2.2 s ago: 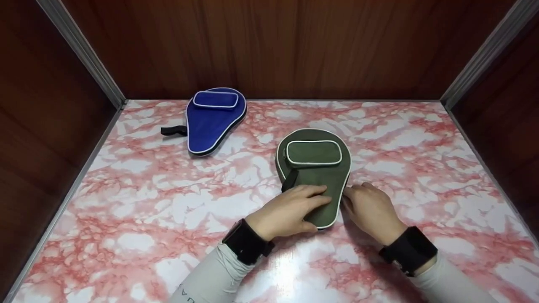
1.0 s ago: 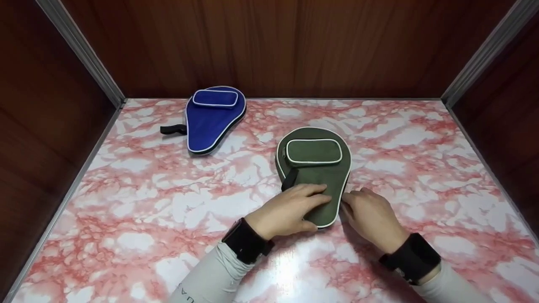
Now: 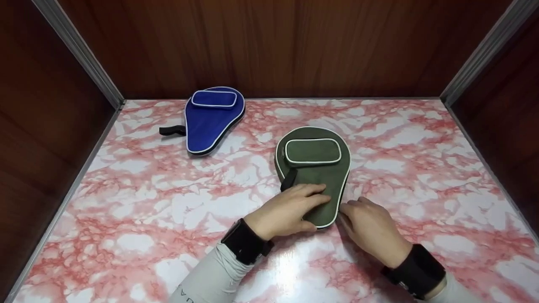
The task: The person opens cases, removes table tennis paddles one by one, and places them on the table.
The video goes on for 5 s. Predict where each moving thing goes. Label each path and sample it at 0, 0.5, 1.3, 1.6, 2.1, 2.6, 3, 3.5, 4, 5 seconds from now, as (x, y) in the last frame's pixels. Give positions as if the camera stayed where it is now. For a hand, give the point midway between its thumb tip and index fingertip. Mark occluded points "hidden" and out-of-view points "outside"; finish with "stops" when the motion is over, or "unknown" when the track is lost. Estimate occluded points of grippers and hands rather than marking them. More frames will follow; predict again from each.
green paddle case: (312, 173) (312, 174) (313, 174) (313, 174) (308, 172) (290, 168) stops
right hand: (344, 215) (343, 221) (337, 227) (336, 226) (347, 218) (347, 200) (346, 196) (345, 208) (335, 216) (329, 217)

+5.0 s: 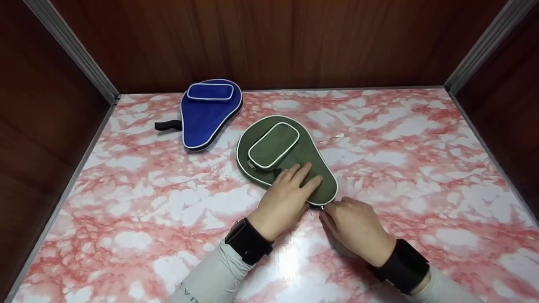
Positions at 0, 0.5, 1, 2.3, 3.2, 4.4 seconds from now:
right hand: (329, 212) (328, 213) (328, 214) (324, 213) (332, 210) (354, 179)

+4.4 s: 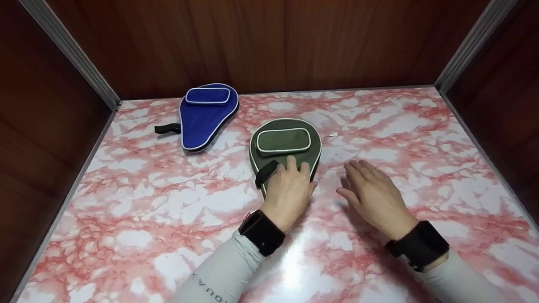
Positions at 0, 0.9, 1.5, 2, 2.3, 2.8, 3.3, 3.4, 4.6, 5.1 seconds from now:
green paddle case: (286, 161) (285, 159) (284, 158) (267, 160) (262, 164) (257, 166) stops
left hand: (313, 174) (308, 162) (293, 160) (259, 168) (239, 177) (229, 184) stops
right hand: (346, 175) (329, 175) (318, 180) (319, 179) (319, 177) (317, 173) (302, 180) (301, 180) (304, 184) (307, 182)

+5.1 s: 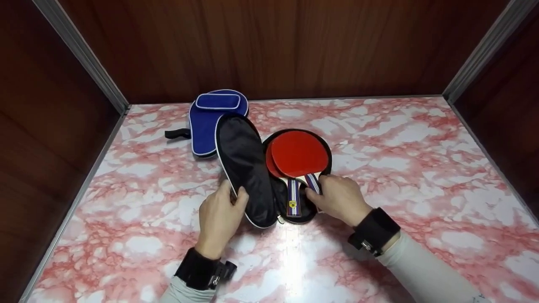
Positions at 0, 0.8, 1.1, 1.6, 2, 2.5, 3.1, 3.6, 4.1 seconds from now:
red table tennis paddle: (303, 162) (318, 160) (338, 153) (373, 149) (383, 146) (396, 142) (409, 132) (413, 130) (414, 130)
right hand: (319, 190) (341, 188) (359, 182) (388, 178) (398, 176) (413, 170) (427, 156) stops

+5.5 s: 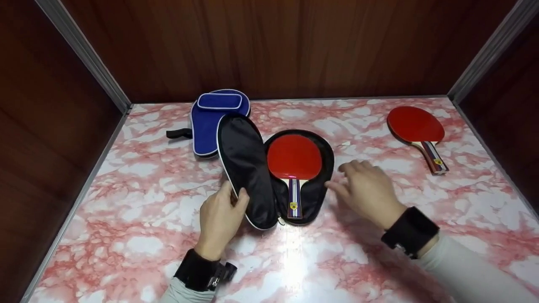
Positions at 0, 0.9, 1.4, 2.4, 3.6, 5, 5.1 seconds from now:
red table tennis paddle: (294, 167) (294, 168) (296, 167) (298, 167) (312, 163) (413, 132) (417, 132)
right hand: (338, 175) (299, 199) (304, 198) (310, 201) (337, 193) (422, 161) (425, 159)

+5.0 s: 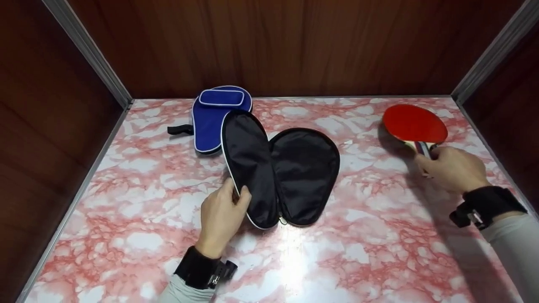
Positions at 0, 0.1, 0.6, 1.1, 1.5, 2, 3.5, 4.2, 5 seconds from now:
green paddle case: (277, 171) (277, 171) (277, 170) (277, 169) (277, 170) (277, 170) (277, 171) (283, 172) (308, 169)
red table tennis paddle: (417, 132) (421, 132) (424, 131) (423, 129) (424, 129) (424, 129) (423, 130) (428, 130) (428, 130)
left hand: (245, 191) (244, 191) (244, 191) (244, 191) (244, 191) (244, 191) (246, 191) (257, 189) (302, 195)
right hand: (425, 161) (428, 160) (433, 160) (434, 155) (437, 155) (438, 159) (433, 149) (365, 168) (349, 177)

